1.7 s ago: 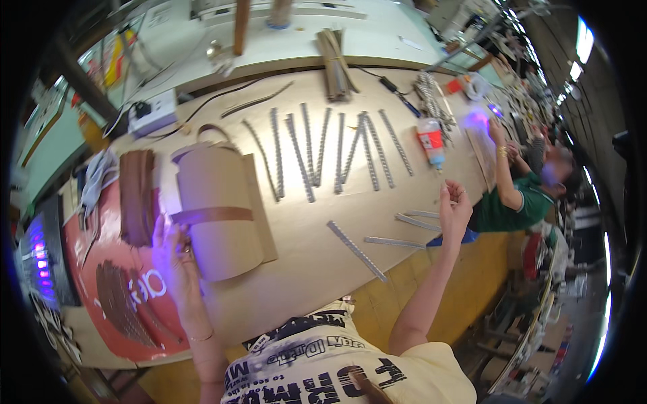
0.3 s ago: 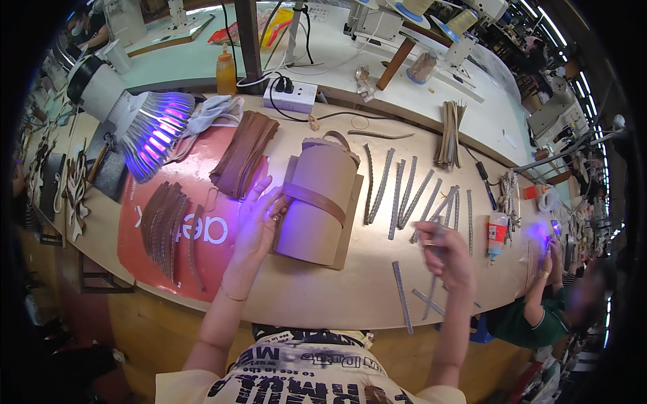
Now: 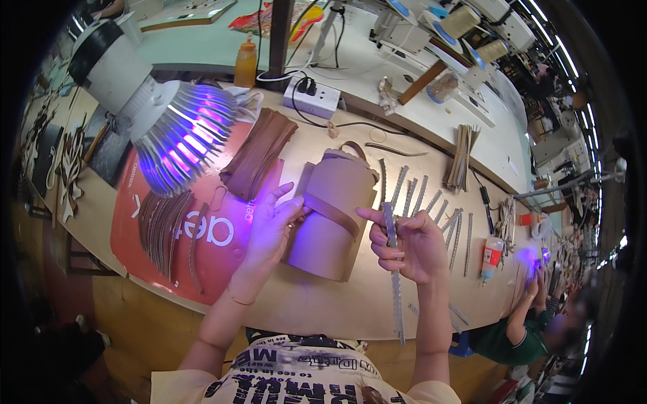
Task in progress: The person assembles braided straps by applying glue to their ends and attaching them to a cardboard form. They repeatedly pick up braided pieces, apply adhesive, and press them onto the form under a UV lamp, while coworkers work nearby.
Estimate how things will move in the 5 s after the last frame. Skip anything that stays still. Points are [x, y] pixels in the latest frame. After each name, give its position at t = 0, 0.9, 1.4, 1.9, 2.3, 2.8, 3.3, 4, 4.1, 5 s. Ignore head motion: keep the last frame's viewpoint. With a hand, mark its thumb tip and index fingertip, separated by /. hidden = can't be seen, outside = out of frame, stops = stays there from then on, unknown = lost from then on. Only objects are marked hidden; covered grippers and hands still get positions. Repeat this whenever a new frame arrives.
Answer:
silver braided strip: [394, 268] [323, 221] [338, 185] [336, 200] [328, 200] hidden hidden hidden hidden [329, 195]
left hand: [298, 199]/[291, 184] [288, 205]/[284, 188] [301, 208]/[310, 202] [319, 212]/[316, 199] [310, 202]/[306, 185] [308, 211]/[302, 195] [308, 211]/[302, 195] [310, 210]/[304, 196] [311, 207]/[313, 199] [317, 194]/[309, 195]
right hand: [405, 221]/[359, 211] [301, 183]/[301, 157] [347, 197]/[340, 184] [343, 209]/[338, 195] [328, 204]/[334, 180] [324, 206]/[336, 179] [324, 206]/[335, 177] [326, 206]/[338, 176] [329, 207]/[341, 176] [332, 198]/[347, 171]

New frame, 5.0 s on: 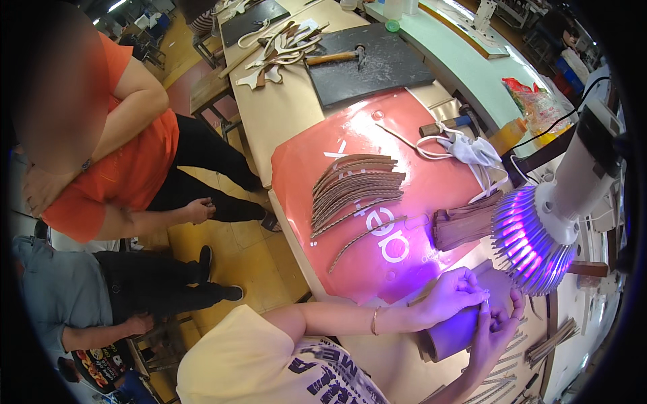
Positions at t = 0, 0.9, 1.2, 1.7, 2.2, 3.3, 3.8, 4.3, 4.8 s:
brown strap with silver braid: hidden hidden hidden hidden [364, 124] [420, 211] [410, 205] [397, 208] [416, 189]
left hand: [482, 294]/[477, 287] [480, 289]/[474, 287] [455, 277]/[457, 265] [361, 145]/[361, 138] [359, 133]/[360, 127] [413, 212]/[441, 215] [403, 206]/[427, 211] [392, 208]/[419, 207] [409, 210]/[414, 179]
right hand: [486, 305]/[508, 294] [489, 308]/[512, 295] [488, 309]/[508, 295] [485, 307]/[503, 296] [486, 306]/[501, 300] [483, 315]/[489, 320] [488, 310]/[492, 315] [487, 309]/[491, 312] [486, 301]/[496, 301]

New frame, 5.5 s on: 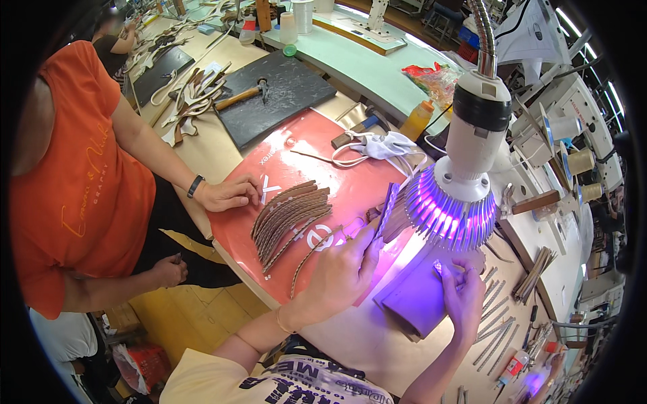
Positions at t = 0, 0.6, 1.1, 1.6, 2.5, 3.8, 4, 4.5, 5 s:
silver braided strip: [439, 269] [439, 268] [438, 268] [438, 268] [443, 266] [440, 275] [433, 274] [439, 289] [440, 291]
brown strap with silver braid: [382, 222] [383, 222] [371, 229] [374, 225] [255, 216] [214, 154] stops
left hand: [374, 244]/[377, 228] [372, 242]/[374, 223] [369, 237]/[388, 227] [373, 230]/[382, 222] [250, 203]/[262, 193] [431, 258]/[431, 272] [424, 262]/[426, 270] [416, 252]/[419, 257] [416, 253]/[419, 256]

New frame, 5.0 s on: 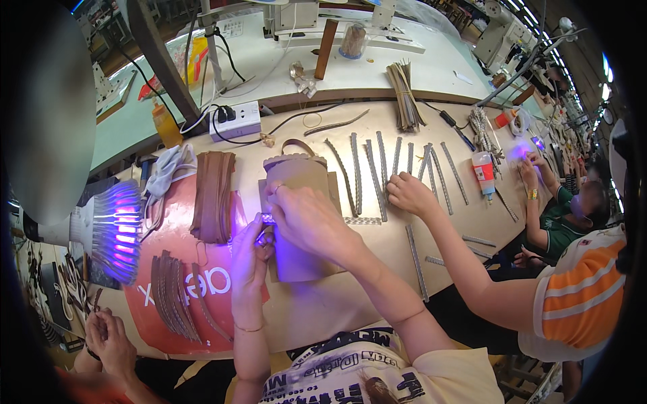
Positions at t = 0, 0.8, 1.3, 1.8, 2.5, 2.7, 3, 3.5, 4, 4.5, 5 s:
silver braided strip: [308, 219] [291, 206] [289, 205] [288, 205] [278, 210] [272, 212] [312, 212] [312, 212] [311, 213] stops
brown strap with silver braid: hidden hidden hidden [173, 295] [268, 255] [324, 247] [355, 274] [202, 292] [234, 291] [210, 289] [198, 287]
left hand: [255, 218]/[263, 214] [258, 227]/[258, 224] [176, 298]/[172, 300] [186, 295]/[179, 295] [250, 274]/[247, 282] [303, 266]/[318, 271] [348, 290]/[364, 295] [215, 302]/[212, 304] [242, 305]/[239, 305] [221, 303]/[218, 302] [216, 306]/[208, 303]
right hand: [275, 204]/[276, 197] [293, 197]/[295, 183] [292, 196]/[293, 183] [290, 197]/[293, 183] [284, 202]/[286, 185] [281, 201]/[282, 187] [273, 206]/[276, 193] [256, 201]/[261, 196] [255, 203]/[263, 202] [254, 204]/[261, 198] [255, 206]/[259, 195]

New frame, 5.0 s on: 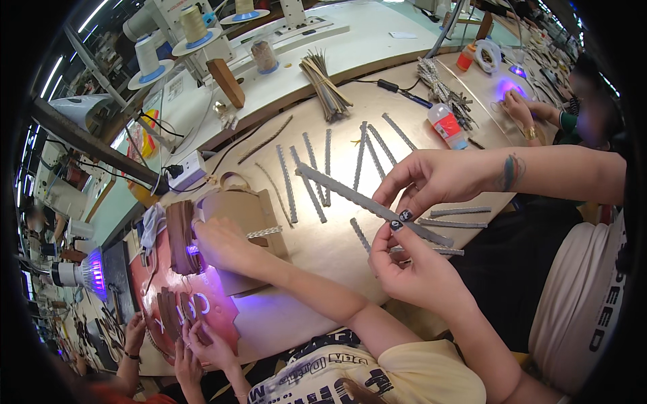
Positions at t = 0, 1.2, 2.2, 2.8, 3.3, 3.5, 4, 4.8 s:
silver braided strip: [249, 235] [199, 247] [212, 239] [213, 235] [213, 233] [214, 233] [220, 234] [226, 235]
brown strap with silver braid: [193, 311] [190, 325] stops
silver braided strip: [372, 207] [314, 237] [233, 312] [253, 343] [297, 320] [294, 322] stops
left hand: [203, 324]/[198, 322] [310, 243]/[295, 207] [238, 312]/[225, 316] [260, 352]/[256, 347] [300, 333]/[303, 325] [294, 332]/[298, 322] [207, 237]/[212, 230] [206, 237]/[212, 231]
right hand: [199, 240]/[203, 230] [220, 241]/[226, 234] [212, 236]/[218, 224] [213, 232]/[216, 218] [212, 229]/[216, 216] [214, 230]/[217, 216] [216, 232]/[216, 215] [231, 230]/[242, 224]

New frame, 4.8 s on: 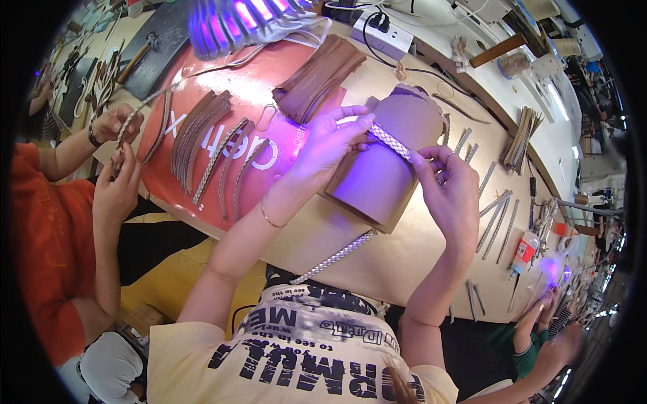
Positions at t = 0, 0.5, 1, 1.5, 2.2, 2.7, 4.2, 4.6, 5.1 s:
silver braided strip: [393, 143] [392, 144] [391, 145] [391, 145] [403, 155] [400, 158] [398, 156] [397, 159] [404, 159]
brown leather strip: [390, 148] [389, 149] [388, 148] [388, 149] [399, 160] [398, 162] [399, 151] [402, 153] [400, 161]
left hand: [370, 117]/[368, 113] [368, 118]/[366, 112] [369, 119]/[365, 113] [372, 122]/[363, 115] [378, 164]/[383, 136] [374, 163]/[380, 135] [398, 222]/[409, 170] [390, 224]/[405, 174] [398, 225]/[405, 176]
right hand: [418, 155]/[423, 159] [415, 153]/[421, 164] [414, 151]/[418, 166] [413, 151]/[414, 171] [417, 159]/[421, 180] [420, 171]/[422, 194] [419, 171]/[416, 193] [420, 190]/[411, 202] [434, 183]/[427, 201]

